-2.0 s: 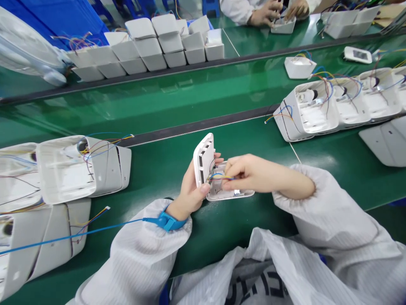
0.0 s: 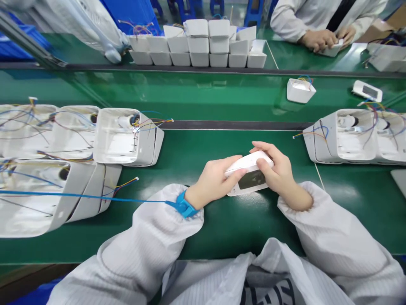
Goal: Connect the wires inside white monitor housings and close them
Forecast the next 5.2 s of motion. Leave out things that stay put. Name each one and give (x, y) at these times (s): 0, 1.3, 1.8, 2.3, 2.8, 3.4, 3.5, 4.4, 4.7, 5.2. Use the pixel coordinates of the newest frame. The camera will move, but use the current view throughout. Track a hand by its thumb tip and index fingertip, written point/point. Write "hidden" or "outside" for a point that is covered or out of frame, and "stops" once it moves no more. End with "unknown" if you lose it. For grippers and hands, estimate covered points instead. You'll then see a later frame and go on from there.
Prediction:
white monitor front panel with screen: (249, 179) (238, 160) (239, 151) (232, 169) (227, 166) (165, 97) stops
white monitor housing with wires: (249, 164) (236, 163) (239, 154) (230, 157) (220, 156) (137, 97) stops
white monitor housing with wires: (301, 91) (301, 91) (301, 91) (301, 91) (301, 91) (301, 91) (220, 89) (235, 149) (239, 153) (247, 162)
white monitor front panel with screen: (367, 91) (367, 91) (367, 91) (367, 91) (367, 91) (367, 91) (367, 91) (367, 91) (278, 88) (265, 92)
left hand: (245, 172)/(244, 158) (229, 154)/(232, 146) (216, 149)/(223, 143) (240, 168)/(224, 140) (239, 161)/(223, 142) (233, 159)/(234, 148) (233, 158)/(235, 152) (232, 155)/(233, 142) (229, 159)/(235, 146) (229, 155)/(234, 147)
right hand: (253, 157)/(251, 144) (261, 151)/(253, 136) (241, 174)/(240, 161) (244, 171)/(242, 153) (247, 161)/(245, 148) (220, 106)/(221, 98) (221, 101)/(224, 87) (261, 122)/(258, 126) (264, 102)/(268, 104) (274, 100)/(270, 94)

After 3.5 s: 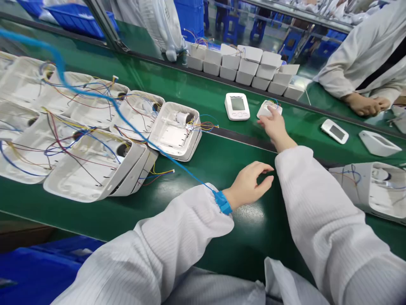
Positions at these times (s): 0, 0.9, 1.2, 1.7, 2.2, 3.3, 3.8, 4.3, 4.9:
white monitor housing with wires: (269, 112) (270, 170) (277, 176) (284, 186) (292, 191) stops
white monitor front panel with screen: (335, 131) (335, 131) (316, 125) (304, 125) (285, 181) (295, 180) (305, 184) (307, 184) (304, 186)
left hand: (271, 178)/(274, 172) (265, 173)/(269, 162) (262, 176)/(270, 166) (263, 173)/(269, 166) (281, 194)/(286, 173) (280, 185)/(285, 174) (282, 193)/(288, 179) (282, 193)/(290, 184) (286, 199)/(285, 195)
right hand: (260, 120)/(265, 109) (298, 151)/(292, 153) (295, 132)/(298, 135) (308, 134)/(304, 127) (291, 181)/(289, 171) (287, 178)/(286, 174) (289, 179)/(288, 178) (289, 180)/(285, 183) (284, 185)/(286, 191)

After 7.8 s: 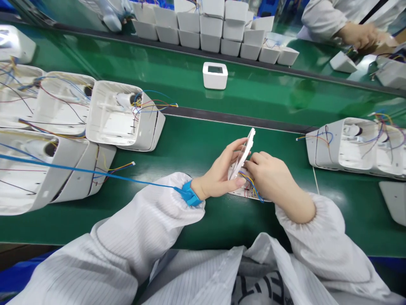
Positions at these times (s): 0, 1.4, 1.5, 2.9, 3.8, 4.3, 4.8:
white monitor front panel with screen: (244, 154) (242, 152) (242, 152) (246, 157) (246, 157) (246, 158) (249, 160)
right hand: (251, 170)/(250, 172) (247, 160)/(244, 163) (246, 160)/(244, 164) (251, 187)/(248, 177) (257, 183)/(254, 179) (251, 179)/(247, 176) (253, 164)/(249, 167)

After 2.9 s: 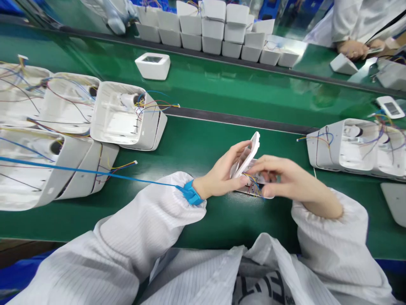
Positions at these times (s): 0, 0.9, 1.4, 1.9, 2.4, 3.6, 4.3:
white monitor housing with wires: (254, 184) (254, 184) (254, 184) (254, 184) (265, 179) (255, 155) (266, 155)
white monitor front panel with screen: (246, 156) (247, 157) (243, 157) (254, 159) (265, 173) (252, 172) (261, 171)
left hand: (250, 184)/(253, 144) (250, 183)/(253, 144) (250, 184)/(253, 144) (253, 187)/(252, 145) (247, 190)/(268, 167) (249, 161)/(248, 158) (246, 161)/(247, 156)
right hand: (251, 186)/(248, 176) (258, 182)/(254, 178) (251, 178)/(247, 175) (253, 164)/(249, 167) (256, 171)/(251, 166) (259, 150)/(255, 140) (260, 146)/(254, 145)

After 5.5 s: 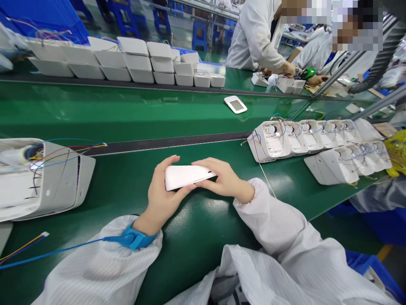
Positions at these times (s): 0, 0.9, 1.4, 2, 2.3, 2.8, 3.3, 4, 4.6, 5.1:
white monitor housing with wires: (188, 175) (187, 173) (176, 145) (120, 119) stops
white monitor front panel with screen: (189, 185) (188, 183) (177, 138) (122, 111) stops
white monitor front panel with screen: (235, 104) (235, 104) (235, 104) (195, 105) (184, 121) (213, 186) (235, 183) (226, 179) hidden hidden
white monitor housing with wires: (339, 164) (339, 164) (339, 164) (339, 164) (339, 164) (339, 164) (334, 166) (278, 191) (206, 185) (208, 199)
left hand: (193, 181)/(173, 157) (193, 179)/(174, 158) (194, 179)/(195, 169) (194, 178)/(197, 175) (188, 170)/(188, 161) (178, 170)/(190, 161) (188, 174)/(191, 163) (180, 172)/(183, 158) (162, 174)/(172, 159) (174, 180)/(181, 163)
right hand: (195, 185)/(192, 165) (196, 180)/(191, 164) (206, 134)/(202, 138) (203, 115)/(202, 112) (210, 122)/(209, 119) (245, 171)/(243, 167) (328, 164)/(334, 159) (277, 205)/(272, 204) (221, 194)/(217, 180) (220, 169)/(214, 172)

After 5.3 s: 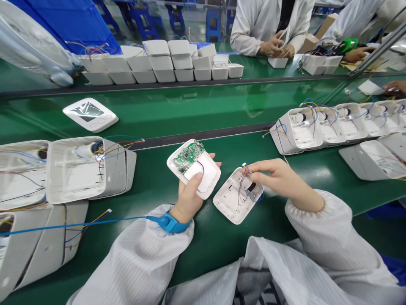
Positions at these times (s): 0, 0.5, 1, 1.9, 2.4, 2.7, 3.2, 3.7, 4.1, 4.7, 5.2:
white monitor front panel with screen: (193, 168) (199, 172) (203, 173) (215, 174) (215, 175) (217, 176) (215, 175) (215, 178) (215, 175) (218, 165) (205, 172)
left hand: (202, 173)/(209, 156) (208, 178)/(215, 162) (209, 181)/(218, 164) (223, 189)/(221, 164) (222, 188)/(224, 173) (225, 188)/(227, 174) (224, 187)/(228, 172) (223, 188)/(229, 175) (218, 190)/(226, 177) (230, 192)/(214, 149) (214, 200)/(216, 161)
right hand: (247, 170)/(242, 175) (227, 162)/(220, 161) (232, 160)/(232, 170) (222, 176)/(227, 177) (223, 175)/(228, 177) (225, 176)/(230, 178) (223, 173)/(227, 177) (224, 172)/(218, 153) (223, 172)/(224, 152) (229, 175)/(221, 158) (230, 180)/(232, 183)

